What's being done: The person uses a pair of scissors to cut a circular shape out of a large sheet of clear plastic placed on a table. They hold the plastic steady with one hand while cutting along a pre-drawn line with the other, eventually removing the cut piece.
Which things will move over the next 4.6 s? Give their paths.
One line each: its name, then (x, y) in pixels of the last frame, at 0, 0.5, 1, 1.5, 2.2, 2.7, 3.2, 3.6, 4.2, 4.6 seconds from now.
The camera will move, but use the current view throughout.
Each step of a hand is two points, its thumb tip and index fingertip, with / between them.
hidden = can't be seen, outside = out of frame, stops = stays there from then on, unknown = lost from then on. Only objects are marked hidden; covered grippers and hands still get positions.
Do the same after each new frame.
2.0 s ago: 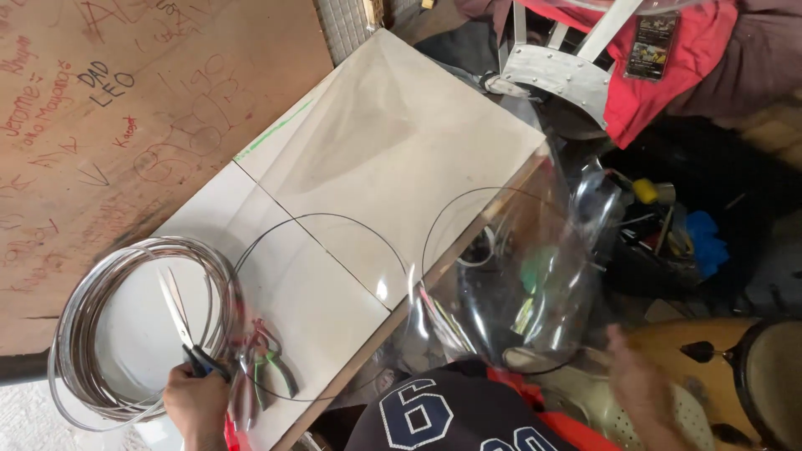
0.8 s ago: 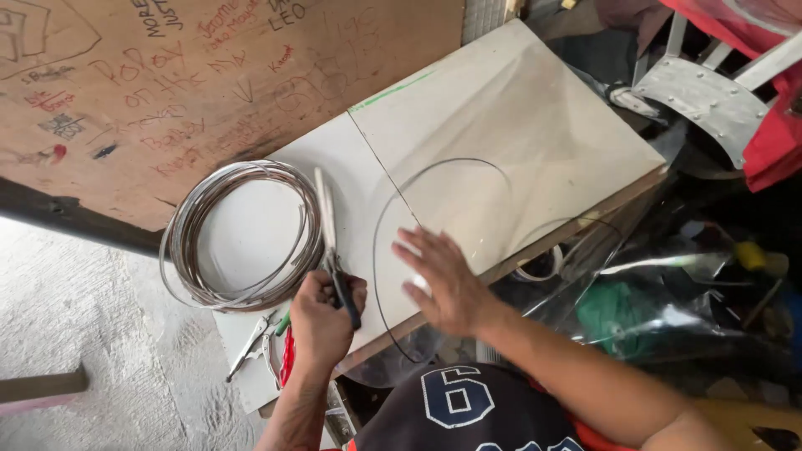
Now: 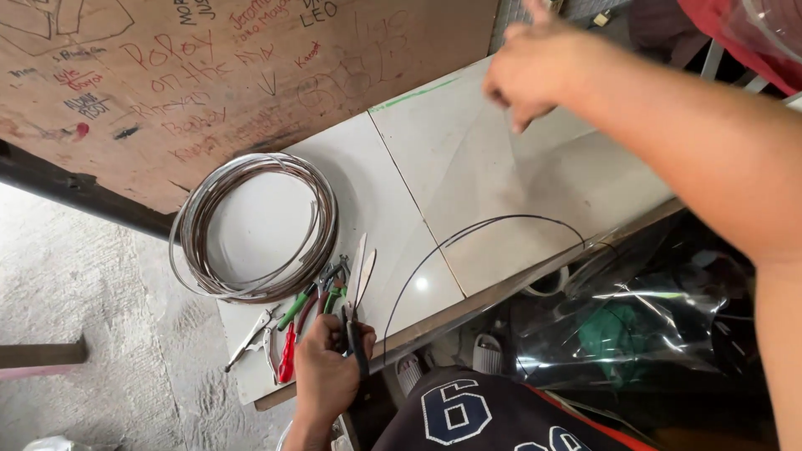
black-handled scissors: (352, 312) (273, 309) (248, 314) (252, 316) (339, 182) (367, 155) (336, 337) (372, 355) (430, 332) (386, 370)
clear plastic sheet with drawn circles: (558, 244) (488, 227) (490, 226) (482, 214) (515, 204) (506, 222) (499, 220) (499, 226) (506, 223) (504, 219)
left hand: (371, 340)/(354, 338) (303, 336)/(291, 340) (283, 337)/(270, 342) (294, 338)/(277, 341) (343, 216)/(332, 217) (351, 191)/(343, 177) (364, 366)/(345, 371) (386, 388)/(362, 381) (425, 372)/(413, 363) (414, 396)/(391, 409)
right hand: (518, 124)/(516, 109) (425, 64)/(438, 51) (591, 168)/(619, 174) (552, 137)/(550, 131) (549, 223)/(564, 190) (509, 255)/(520, 227) (502, 240)/(518, 203) (502, 246)/(511, 225) (511, 259)/(506, 236) (514, 259)/(507, 233)

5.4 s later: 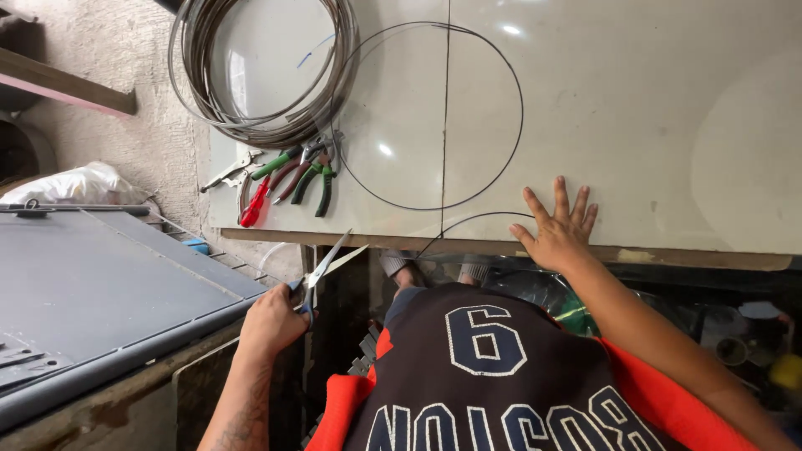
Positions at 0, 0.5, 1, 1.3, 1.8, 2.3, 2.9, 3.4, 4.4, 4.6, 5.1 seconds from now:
black-handled scissors: (313, 276) (406, 270) (424, 262) (444, 250) (433, 258) (422, 268) (455, 246) (455, 241) (465, 233) (466, 232) (454, 242)
left hand: (310, 315)/(294, 303) (387, 307)/(379, 292) (413, 300)/(400, 292) (432, 287)/(420, 280) (415, 298)/(405, 289) (406, 308)/(394, 296) (439, 280)/(428, 274) (449, 274)/(431, 271) (464, 270)/(442, 265) (446, 262)/(436, 260) (454, 278)/(429, 277)

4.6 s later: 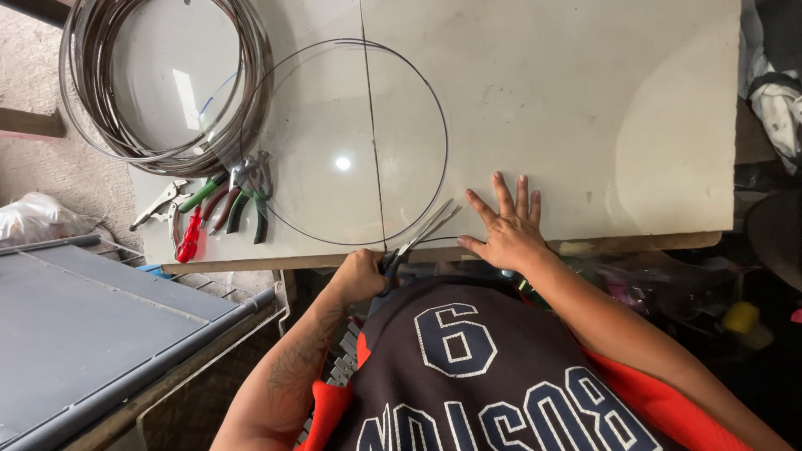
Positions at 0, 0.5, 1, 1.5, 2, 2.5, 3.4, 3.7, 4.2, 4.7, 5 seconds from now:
black-handled scissors: (405, 248) (395, 259) (392, 257) (396, 259) (402, 255) (409, 248) (416, 247) (421, 243) stops
left hand: (388, 283)/(378, 282) (397, 298)/(374, 298) (373, 292)/(369, 290) (397, 300)/(375, 303) (408, 295)/(384, 294) (408, 284)/(388, 283) (422, 287)/(401, 294) (423, 281)/(405, 285) (432, 282)/(409, 289) (430, 281)/(410, 283) (426, 282)/(407, 279)

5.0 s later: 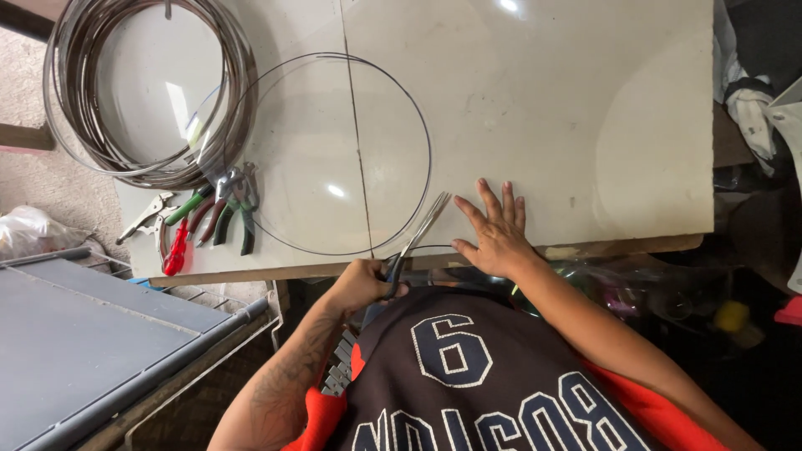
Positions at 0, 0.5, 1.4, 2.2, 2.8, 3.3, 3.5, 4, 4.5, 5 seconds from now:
black-handled scissors: (407, 249) (416, 239) (428, 231) (434, 222) (428, 246) (420, 259) (420, 260) (429, 243) stops
left hand: (411, 292)/(392, 289) (426, 277)/(399, 281) (438, 266)/(423, 276) (449, 262)/(434, 268) (443, 285)/(422, 286) (435, 294)/(417, 301) (438, 293)/(420, 300) (458, 279)/(431, 284) (455, 274)/(428, 282) (462, 274)/(442, 284)
right hand: (452, 244)/(456, 200) (452, 246)/(457, 200) (452, 247)/(456, 198) (469, 229)/(457, 201) (465, 227)/(465, 196) (455, 230)/(453, 202) stops

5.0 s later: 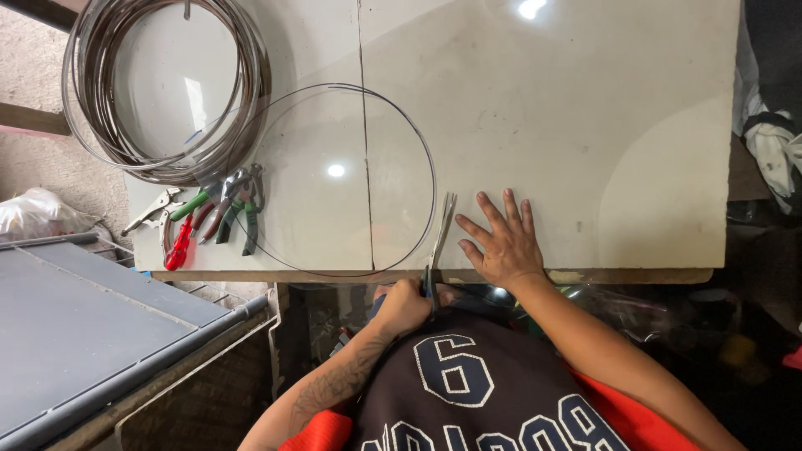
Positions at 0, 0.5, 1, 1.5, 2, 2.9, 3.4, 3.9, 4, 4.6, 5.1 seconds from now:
black-handled scissors: (435, 257) (430, 267) (436, 249) (440, 246) (428, 258) (412, 282) (417, 280) (430, 269) (432, 269) (437, 260) (445, 250)
clear plastic sheet with drawn circles: (475, 193) (476, 192) (477, 191) (478, 192) (478, 194) (462, 204) (465, 198) (469, 196) stops
left hand: (462, 294)/(441, 302) (445, 308)/(426, 315) (461, 288)/(434, 297) (460, 279)/(437, 293) (449, 301)/(426, 298) (415, 328)/(404, 327) (423, 323)/(408, 328) (441, 314)/(424, 322) (443, 311)/(426, 321) (457, 297)/(445, 310) (467, 283)/(458, 300)
right hand: (459, 242)/(454, 218) (461, 242)/(455, 217) (458, 243)/(454, 218) (459, 242)/(455, 218) (460, 260)/(450, 238) (458, 234)/(454, 207) (461, 234)/(454, 206) (458, 241)/(456, 205) (457, 242)/(455, 205) (458, 242)/(454, 205) (464, 233)/(455, 207)

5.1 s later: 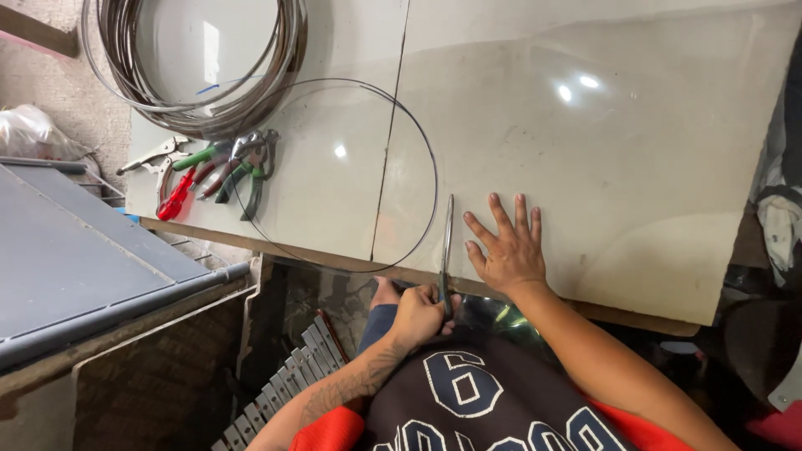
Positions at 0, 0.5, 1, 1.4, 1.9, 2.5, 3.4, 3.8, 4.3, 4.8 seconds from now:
black-handled scissors: (446, 258) (455, 249) (455, 233) (456, 221) (460, 236) (462, 229) (456, 214) (457, 208) (456, 195) (456, 184)
left hand: (461, 295)/(449, 310) (477, 285)/(468, 300) (480, 265)/(472, 281) (484, 250)/(477, 269) (495, 267)/(487, 288) (496, 262)/(490, 276) (481, 248)/(479, 264) (488, 237)/(480, 254) (490, 224)/(481, 241) (493, 209)/(484, 231)
right hand: (468, 245)/(465, 218) (471, 243)/(463, 216) (474, 243)/(466, 216) (476, 243)/(466, 215) (486, 239)/(478, 210) (487, 240)/(479, 210) (492, 240)/(481, 212) (491, 239)/(482, 211) (489, 244)/(482, 212) (493, 247)/(485, 210)

